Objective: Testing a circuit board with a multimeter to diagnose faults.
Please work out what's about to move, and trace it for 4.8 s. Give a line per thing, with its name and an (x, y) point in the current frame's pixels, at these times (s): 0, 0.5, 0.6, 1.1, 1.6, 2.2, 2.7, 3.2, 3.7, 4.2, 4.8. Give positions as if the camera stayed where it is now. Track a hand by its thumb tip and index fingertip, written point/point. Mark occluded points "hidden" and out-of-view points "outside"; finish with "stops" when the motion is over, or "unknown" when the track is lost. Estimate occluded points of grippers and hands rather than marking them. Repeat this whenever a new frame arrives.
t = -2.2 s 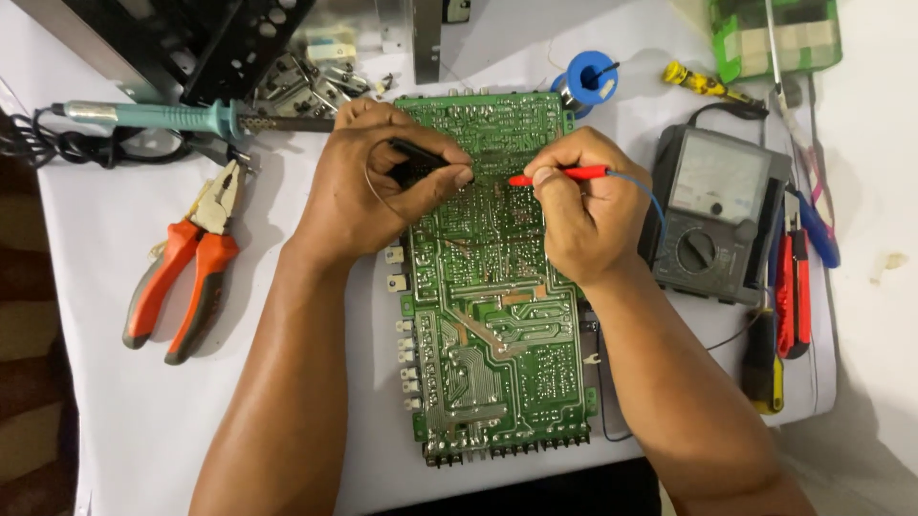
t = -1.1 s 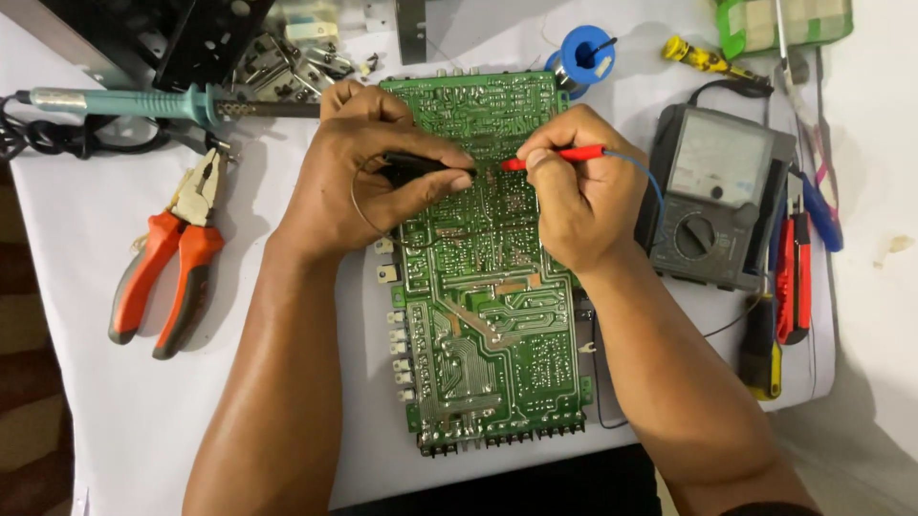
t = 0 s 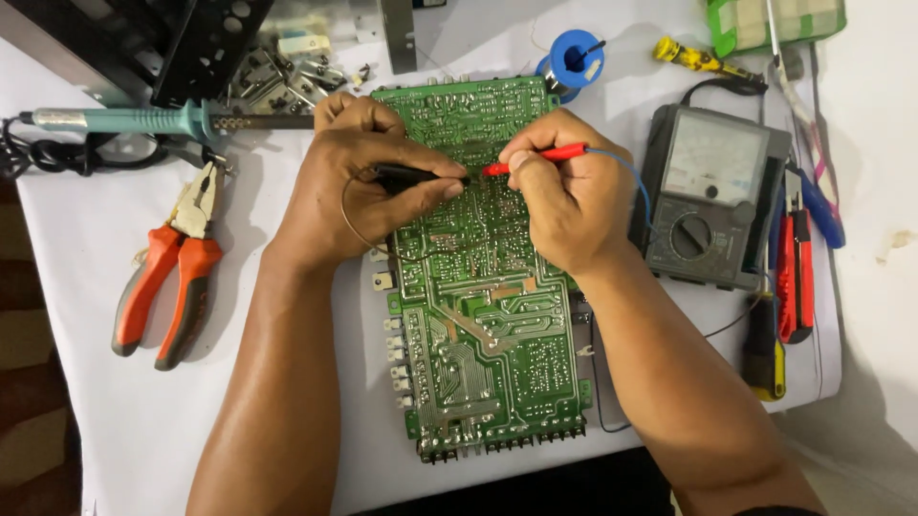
black multimeter probe: (419, 175) (408, 161) (406, 157) (408, 157) (395, 148) (385, 131) (390, 134) stops
left hand: (457, 192)/(455, 165) (451, 171)/(447, 155) (447, 167)/(443, 152) (447, 168)/(444, 152) (437, 163)/(430, 145) (425, 134)/(418, 109) (432, 140)/(427, 121) (425, 142)/(419, 128) (430, 144)/(421, 127) (435, 140)/(425, 123) (439, 143)/(428, 121)
right hand: (525, 151)/(505, 162) (529, 150)/(510, 163) (533, 151)/(515, 163) (534, 152)/(517, 166) (535, 155)/(518, 167) (529, 140)/(521, 136) (524, 142)/(514, 142) (512, 145)/(499, 142) stops

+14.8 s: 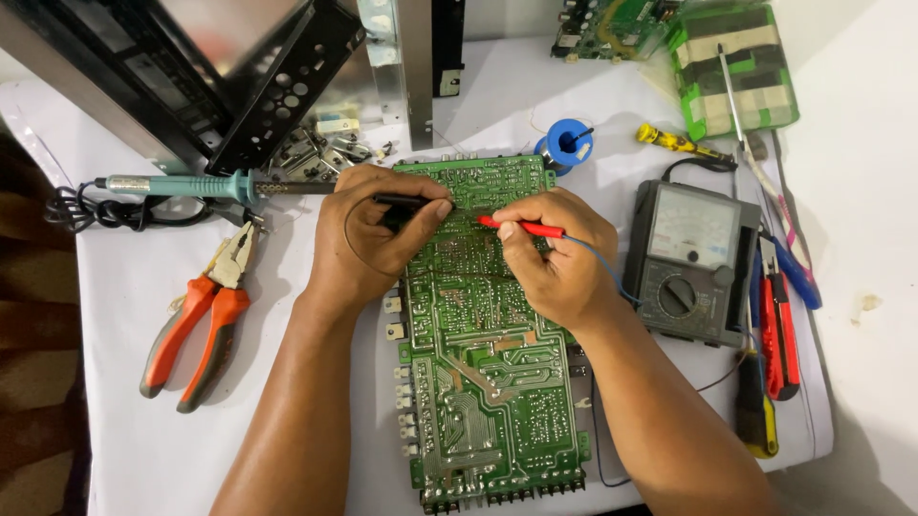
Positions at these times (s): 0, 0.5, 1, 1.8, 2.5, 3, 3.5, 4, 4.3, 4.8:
red multimeter probe: (521, 226) (523, 225) (583, 198) (584, 191) (573, 192) (557, 198) (533, 215) stops
black multimeter probe: (412, 201) (408, 201) (398, 196) (387, 189) (388, 191) (402, 198) stops
left hand: (448, 207)/(441, 193) (448, 208)/(441, 193) (437, 199)/(427, 184) (421, 186)/(417, 179) (424, 189)/(418, 180) (436, 203)/(433, 189) (445, 210)/(442, 194) stops
right hand: (509, 215)/(497, 216) (507, 216)/(501, 217) (571, 190)/(556, 190) (580, 183)/(564, 183) (565, 189)/(550, 186) (550, 193)/(537, 191) (524, 210)/(510, 209) stops

